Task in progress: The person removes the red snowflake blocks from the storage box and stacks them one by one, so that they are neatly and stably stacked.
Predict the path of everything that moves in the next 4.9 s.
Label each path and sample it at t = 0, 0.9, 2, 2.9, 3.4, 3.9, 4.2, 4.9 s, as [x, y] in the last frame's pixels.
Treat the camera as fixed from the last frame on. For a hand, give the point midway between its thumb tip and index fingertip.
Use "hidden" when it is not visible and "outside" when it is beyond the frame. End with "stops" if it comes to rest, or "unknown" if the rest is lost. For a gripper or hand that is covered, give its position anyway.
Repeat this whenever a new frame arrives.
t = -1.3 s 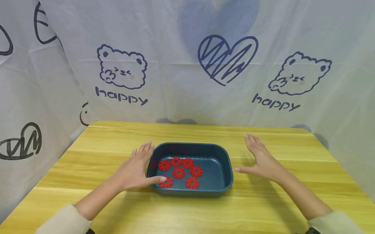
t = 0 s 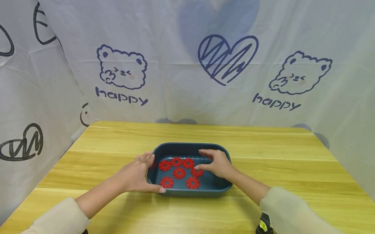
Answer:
red snowflake block: [197, 172] [197, 171] [196, 172] [199, 164] [206, 159] [217, 158] [223, 158] [240, 161]
right hand: [196, 157] [198, 168] [197, 169] [200, 162] [207, 158] [217, 157] [224, 157] [239, 160]

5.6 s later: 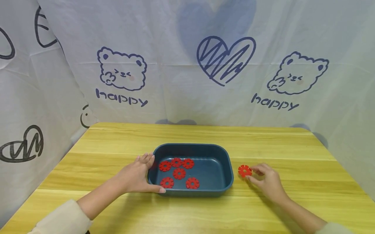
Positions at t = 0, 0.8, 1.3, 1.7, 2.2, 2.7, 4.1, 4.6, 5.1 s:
right hand: [244, 171] [244, 174] [246, 169] [240, 156] [222, 153] [207, 156] [195, 179] stops

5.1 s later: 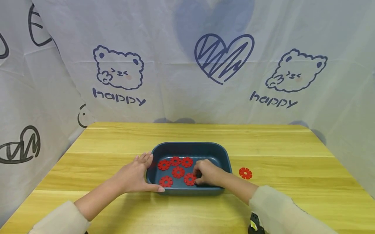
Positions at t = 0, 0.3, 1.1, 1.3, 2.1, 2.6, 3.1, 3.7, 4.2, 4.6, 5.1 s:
red snowflake block: [190, 179] [191, 179] [196, 171] [198, 167] [213, 156] [227, 155] [240, 156] [246, 167] [246, 171] stops
right hand: [194, 176] [194, 176] [198, 168] [200, 165] [216, 157] [227, 156] [240, 159] [246, 169] [246, 172] stops

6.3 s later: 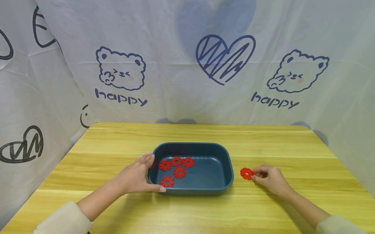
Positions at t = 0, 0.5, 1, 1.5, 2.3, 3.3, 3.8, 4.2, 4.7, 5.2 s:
right hand: [247, 173] [247, 172] [246, 172] [247, 172] [246, 172] [230, 146] [209, 143] [199, 144] [191, 150] [190, 159]

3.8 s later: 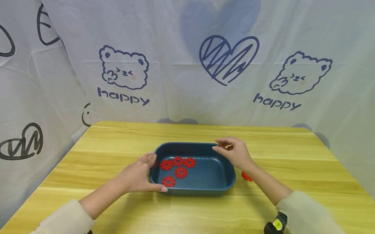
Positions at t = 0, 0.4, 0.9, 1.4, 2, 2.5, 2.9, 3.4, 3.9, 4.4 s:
red snowflake block: [190, 162] [190, 162] [190, 162] [189, 162] [190, 162] [190, 163] [192, 158] [193, 155] [204, 155] [217, 157]
right hand: [212, 144] [201, 144] [193, 150] [191, 159] [191, 161] [191, 160] [192, 157] [194, 154] [204, 155] [217, 157]

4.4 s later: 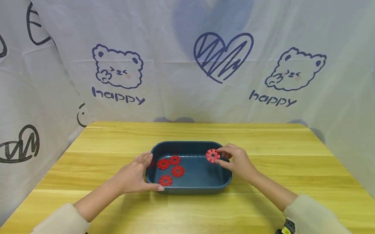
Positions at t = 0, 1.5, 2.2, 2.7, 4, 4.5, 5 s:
red snowflake block: [213, 155] [246, 166] [245, 169] stops
right hand: [213, 155] [245, 166] [244, 169] [243, 169] [243, 170] [246, 159] [233, 148]

